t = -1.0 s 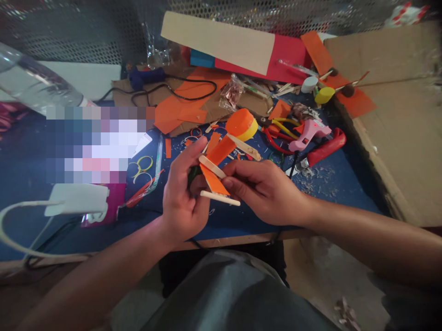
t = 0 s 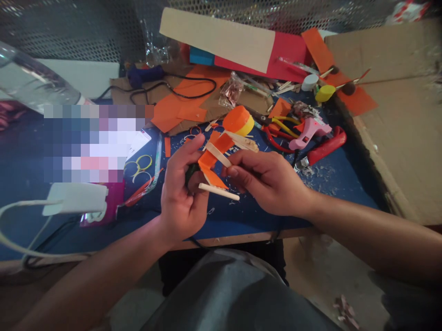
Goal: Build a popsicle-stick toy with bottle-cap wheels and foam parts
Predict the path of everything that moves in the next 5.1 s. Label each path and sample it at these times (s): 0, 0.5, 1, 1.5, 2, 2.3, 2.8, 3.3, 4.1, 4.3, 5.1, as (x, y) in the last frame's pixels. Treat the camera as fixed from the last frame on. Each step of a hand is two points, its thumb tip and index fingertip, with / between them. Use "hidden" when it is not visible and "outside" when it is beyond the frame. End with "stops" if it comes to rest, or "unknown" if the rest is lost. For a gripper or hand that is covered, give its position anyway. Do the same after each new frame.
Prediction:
orange popsicle-stick toy with bottle-cap wheels: (217, 152) (217, 152) (217, 154) (218, 154) (212, 146) (215, 147) (217, 148) (217, 147) (214, 150) (215, 153) (236, 153)
short wooden popsicle-stick piece: (219, 154) (222, 150) (228, 141) (230, 139) (228, 140) (227, 140) (228, 139) (226, 145) (249, 146) (269, 130) (281, 123)
left hand: (215, 182)/(202, 138) (215, 183)/(201, 138) (215, 181)/(206, 138) (216, 180)/(209, 140) (216, 174)/(205, 136) (218, 175)/(208, 137) (218, 175)/(208, 138) (218, 176)/(208, 140) (208, 165)/(194, 138) (201, 164)/(198, 141) (224, 171)/(217, 146)
right hand: (223, 172)/(230, 182) (228, 166)/(230, 179) (231, 163)/(229, 168) (243, 158)/(232, 150) (241, 157)/(233, 148) (240, 157)/(233, 149) (240, 160)/(231, 152) (238, 162)/(231, 152) (262, 155)/(253, 160) (258, 152)/(258, 137) (264, 133)/(257, 145)

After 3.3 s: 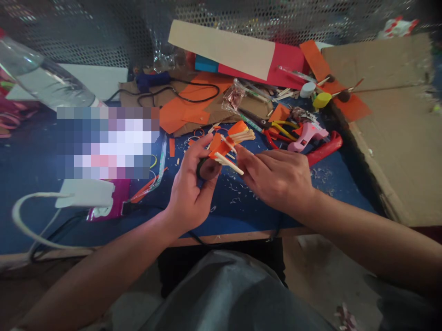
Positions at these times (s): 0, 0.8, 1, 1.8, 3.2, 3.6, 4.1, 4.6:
orange popsicle-stick toy with bottle-cap wheels: (221, 147) (218, 150) (219, 152) (238, 152) (232, 154) stops
short wooden popsicle-stick piece: (229, 145) (250, 146) (269, 132) (280, 126) (267, 148) (265, 150) (266, 152) (260, 158)
left hand: (222, 174)/(212, 140) (212, 164)/(200, 139) (206, 162)/(204, 141) (228, 169)/(220, 147) (238, 176)/(233, 173) (242, 175)/(236, 175) stops
right hand: (240, 162)/(234, 153) (262, 155)/(255, 160) (259, 152)/(259, 139) (265, 133)/(258, 146) (231, 157)/(238, 160) (235, 158)/(242, 163) (238, 156)/(243, 163) (226, 174)/(231, 165)

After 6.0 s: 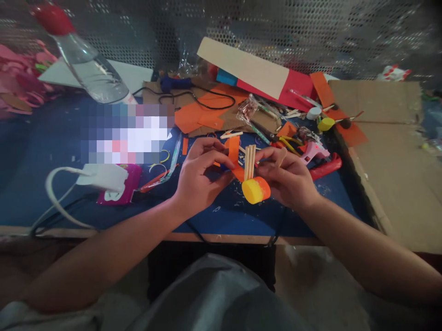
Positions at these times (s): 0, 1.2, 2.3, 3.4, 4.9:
orange popsicle-stick toy with bottle-cap wheels: (242, 173) (203, 147) (214, 132) (192, 145) (197, 152)
short wooden popsicle-stick piece: (279, 161) (252, 152) (307, 112) hidden hidden
scissors with red and yellow handles: (282, 142) (282, 142) (282, 142) (282, 142) (289, 119)
left hand: (238, 173)/(233, 170) (226, 153)/(216, 151) (240, 147)/(225, 131) (208, 164)/(201, 151) (214, 172)/(211, 158)
right hand: (256, 169)/(250, 165) (255, 151)/(249, 155) (320, 116)/(302, 118) (278, 118)/(272, 123) (293, 141)/(299, 105)

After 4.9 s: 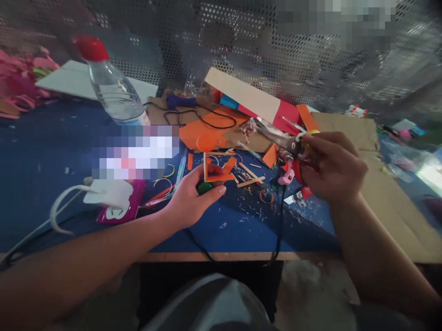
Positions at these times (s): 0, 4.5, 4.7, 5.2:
orange popsicle-stick toy with bottle-cap wheels: (210, 169) (216, 171) (218, 170) (221, 172)
scissors with red and yellow handles: (294, 146) (274, 185) stops
left hand: (228, 189)/(222, 175) (220, 172)/(229, 179) (221, 171)/(233, 179) (223, 173)/(235, 181)
right hand: (294, 163)/(301, 136) (288, 192)/(279, 181) (288, 193)/(277, 179) (288, 193)/(276, 177)

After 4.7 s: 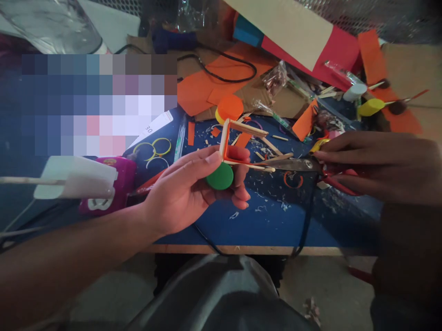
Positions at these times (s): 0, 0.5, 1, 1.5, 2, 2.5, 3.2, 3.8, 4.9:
orange popsicle-stick toy with bottle-cap wheels: (228, 147) (233, 150) (236, 151) (239, 148) (242, 149) (244, 150) (246, 155) (246, 157) (249, 162)
scissors with red and yellow handles: (309, 165) (307, 165) (306, 167) (308, 164) (308, 166) (306, 167) (304, 168) stops
left hand: (233, 149)/(251, 160) (237, 153)/(255, 163) (244, 159)/(259, 161) (243, 152)/(258, 156) (245, 151)/(250, 162) (250, 158)/(252, 165) (261, 174)/(253, 173) (258, 176)/(251, 176) (264, 191)/(255, 183)

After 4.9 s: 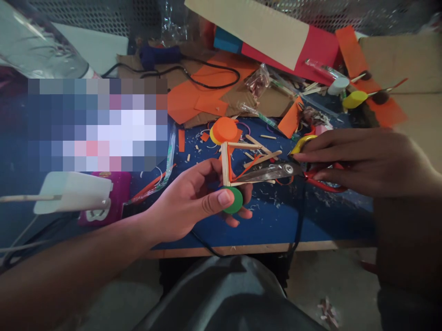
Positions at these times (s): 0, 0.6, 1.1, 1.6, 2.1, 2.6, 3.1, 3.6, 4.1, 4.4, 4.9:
orange popsicle-stick toy with bottle-cap wheels: (228, 165) (212, 159) (204, 157) (207, 162) (209, 163) (209, 161) (205, 163) (206, 164) (210, 165) (211, 165) (207, 167)
scissors with red and yellow handles: (289, 169) (309, 140) (290, 169) (288, 169) (284, 166) (286, 168) (281, 167) (288, 165) (291, 167) stops
left hand: (239, 192)/(238, 184) (238, 186)/(225, 173) (233, 179)/(218, 161) (230, 180)/(222, 174) (230, 175)/(224, 171) (231, 170)/(221, 169) (229, 172)/(217, 168) (229, 171)/(220, 170) (233, 174)/(223, 174) (234, 174)/(223, 173) (228, 174)/(219, 173)
right hand: (309, 176)/(293, 158) (319, 161)/(318, 128) (309, 178)/(293, 157) (312, 178)/(291, 159) (307, 177)/(286, 158) (317, 176)/(292, 162) (309, 176)/(287, 160) (316, 174)/(296, 159) (322, 173)/(298, 162) (322, 173)/(297, 161) (321, 177)/(300, 158)

